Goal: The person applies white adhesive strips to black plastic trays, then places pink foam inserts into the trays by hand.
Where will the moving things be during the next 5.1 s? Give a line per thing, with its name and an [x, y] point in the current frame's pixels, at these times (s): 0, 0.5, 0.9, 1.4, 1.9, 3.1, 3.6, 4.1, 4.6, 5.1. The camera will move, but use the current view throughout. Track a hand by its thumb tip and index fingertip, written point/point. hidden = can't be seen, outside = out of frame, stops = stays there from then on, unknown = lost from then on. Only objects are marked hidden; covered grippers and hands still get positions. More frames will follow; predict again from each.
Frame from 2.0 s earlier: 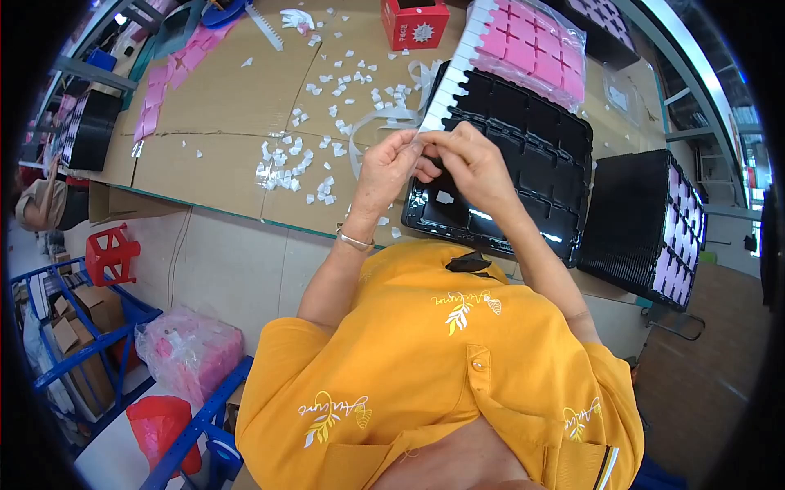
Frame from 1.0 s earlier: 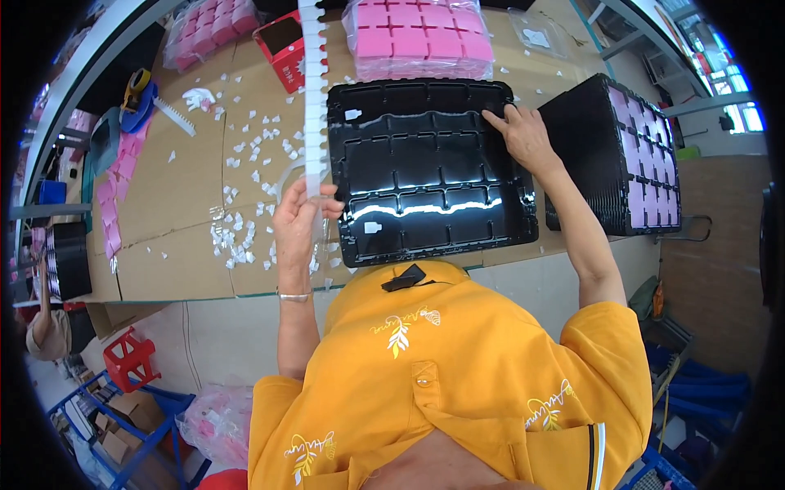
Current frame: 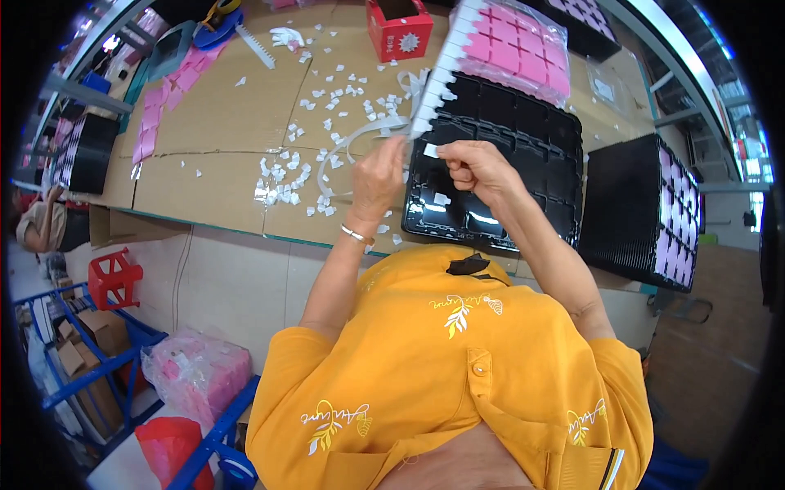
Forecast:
long white adhesive tab strip: [439, 76] [421, 20] stops
small white adhesive tab: [432, 151] [552, 224] [549, 225] [549, 225] [549, 225] [551, 225] [545, 224] stops
left hand: [401, 149]/[401, 141] [364, 141]/[357, 124] [477, 198]/[493, 191] [547, 227]/[554, 221] [551, 224]/[547, 221] [548, 221]/[548, 221] [543, 223]/[546, 221] [536, 221]/[545, 215] [540, 234]/[550, 227] [547, 230]/[549, 225]
right hand: [441, 150]/[443, 156] [556, 225]/[561, 228] [568, 218]/[575, 217] [584, 237]/[586, 232] [579, 236]/[579, 233] stops

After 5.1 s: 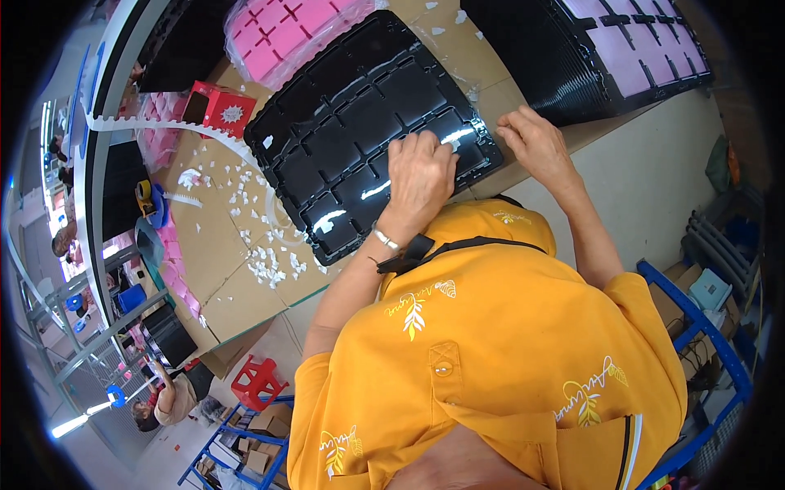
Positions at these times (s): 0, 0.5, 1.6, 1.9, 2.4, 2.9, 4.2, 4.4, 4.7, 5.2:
left hand: [453, 158]/[452, 151] [453, 145]/[447, 146] [452, 145]/[445, 142] [449, 146]/[443, 145] [370, 106]/[368, 108] [252, 136]/[260, 139] [275, 136]/[272, 142] [272, 142]/[269, 146] [267, 150]/[267, 152] [236, 211]/[230, 209]
right hand: [504, 130]/[506, 126] [504, 126]/[506, 122] [502, 128]/[504, 124] [504, 128]/[506, 125] [510, 123]/[513, 120] [512, 117]/[512, 113] [502, 114]/[503, 112] stops

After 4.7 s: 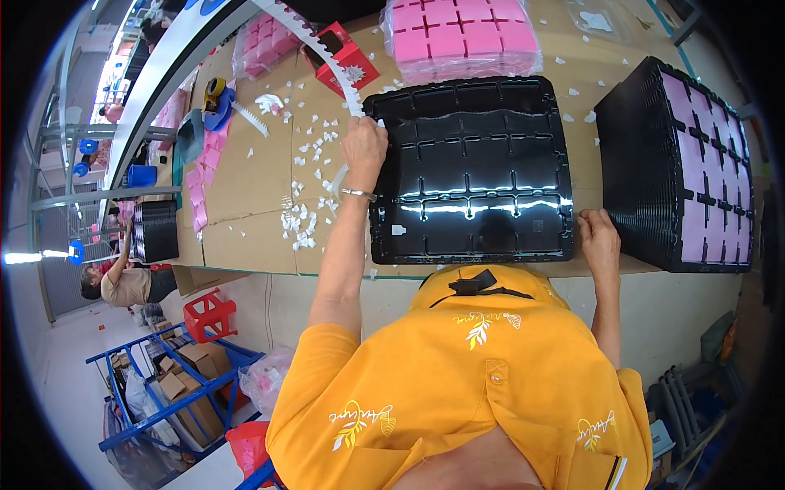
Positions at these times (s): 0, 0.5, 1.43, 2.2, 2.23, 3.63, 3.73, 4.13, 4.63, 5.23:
left hand: [375, 127]/[372, 128] [304, 160]/[299, 155] [402, 229]/[400, 230] [403, 235]/[400, 234] [404, 235]/[400, 234] [401, 229]/[399, 231] [401, 229]/[399, 230] [397, 231]/[397, 229] [295, 205]/[294, 203] [399, 64]/[401, 54]
right hand: [585, 219]/[585, 217] [587, 218]/[588, 215] [587, 215]/[588, 212] [585, 218]/[585, 213] [586, 216]/[585, 211] [588, 208]/[589, 205] [588, 207]/[588, 205] [587, 214]/[587, 211] [596, 203]/[598, 201] [539, 48]/[537, 34]

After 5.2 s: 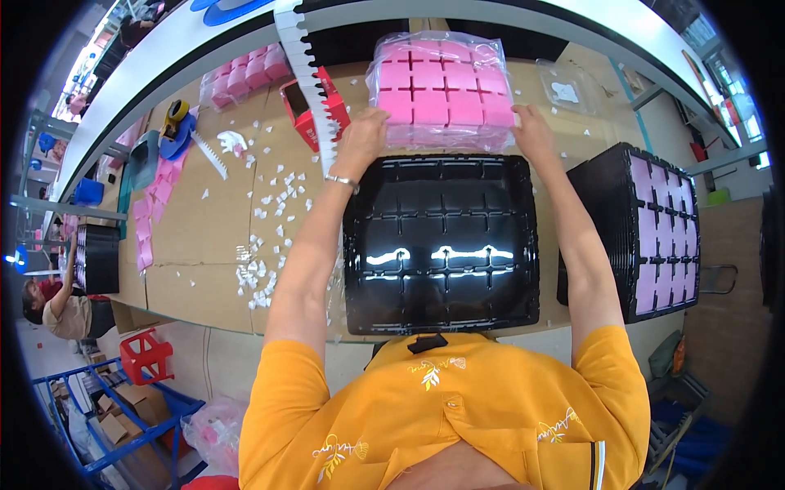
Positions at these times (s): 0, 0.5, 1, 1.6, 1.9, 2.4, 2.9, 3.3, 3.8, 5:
pink foam insert sheet: [443, 83] [441, 86] [441, 84] [439, 79] [441, 77] [445, 102] [455, 237] [454, 252] [449, 259] [446, 256]
left hand: [382, 127]/[386, 116] [387, 124]/[388, 109] [377, 107]/[376, 105] [385, 92]/[376, 95] [410, 110]/[405, 83] [364, 146]/[372, 135] [357, 283]/[364, 278] [369, 313]/[376, 308] [371, 316]/[377, 311] [378, 324]/[369, 306]
right hand: [516, 124]/[517, 110] [513, 120]/[509, 111] [508, 103]/[510, 104] [504, 76]/[506, 72] [505, 62]/[507, 62] [533, 138]/[531, 129] [533, 288]/[528, 280] [531, 303]/[525, 297] [523, 312]/[518, 306] [521, 302]/[520, 301]

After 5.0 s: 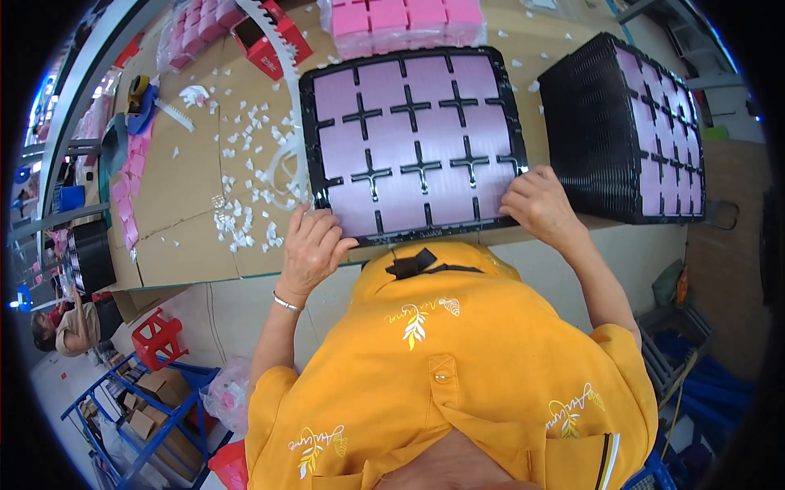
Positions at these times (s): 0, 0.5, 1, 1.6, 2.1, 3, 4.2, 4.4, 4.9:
long white adhesive tab strip: [285, 59] [285, 59] [285, 59] [285, 59] [285, 59] [285, 59] [260, 61] [262, 65] [261, 53]
black plastic tray: [413, 145] [413, 145] [414, 142] [443, 129] [660, 143] [666, 136] stops
pink foam insert sheet: [413, 145] [416, 142] [414, 142] [444, 129] [667, 144] [668, 136] stops
small white adhesive tab: hidden hidden hidden hidden hidden hidden hidden [309, 125] [324, 111]
left hand: [352, 235]/[340, 217] [333, 98]/[338, 86] [301, 164]/[303, 160] [296, 156]/[299, 155] [602, 102]/[595, 102] [599, 102]/[589, 100] [300, 133]/[297, 117] [314, 140]/[306, 119] [294, 129]/[282, 112]
right hand: [511, 199]/[510, 196] [474, 72]/[466, 68] [529, 138]/[527, 133] [565, 125]/[563, 123] [713, 168]/[719, 160] [713, 154]/[719, 153] [307, 128]/[316, 125] [310, 122]/[320, 126] [325, 106]/[336, 114]

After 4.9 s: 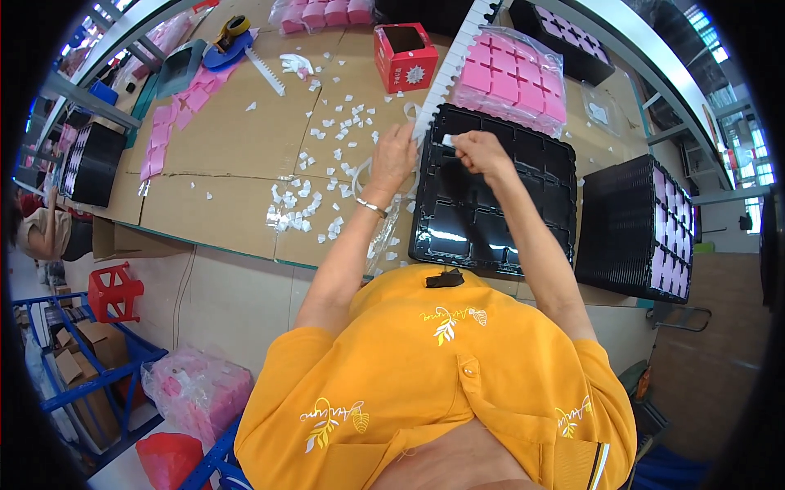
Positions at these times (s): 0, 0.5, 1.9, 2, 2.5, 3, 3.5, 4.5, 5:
long white adhesive tab strip: [450, 67] [461, 77] [453, 75] [448, 75] [462, 76] [463, 77] [432, 100] [446, 82] [459, 83]
small white adhesive tab: hidden hidden hidden hidden hidden [437, 132] [452, 216] hidden hidden
left hand: [414, 142]/[412, 123] [424, 142]/[426, 136] [417, 138]/[421, 134] [419, 138]/[422, 135] [428, 140]/[432, 142] [430, 143]/[431, 141] [421, 131]/[425, 131] [418, 138]/[427, 134] [422, 136]/[432, 138]
right hand: [450, 137]/[454, 147] [455, 131]/[470, 129] [557, 148]/[559, 153] [560, 153]/[562, 158] [539, 151]/[546, 145] [439, 136]/[445, 141] [454, 213]/[460, 215] [435, 175]/[427, 155] [445, 145]/[435, 127]

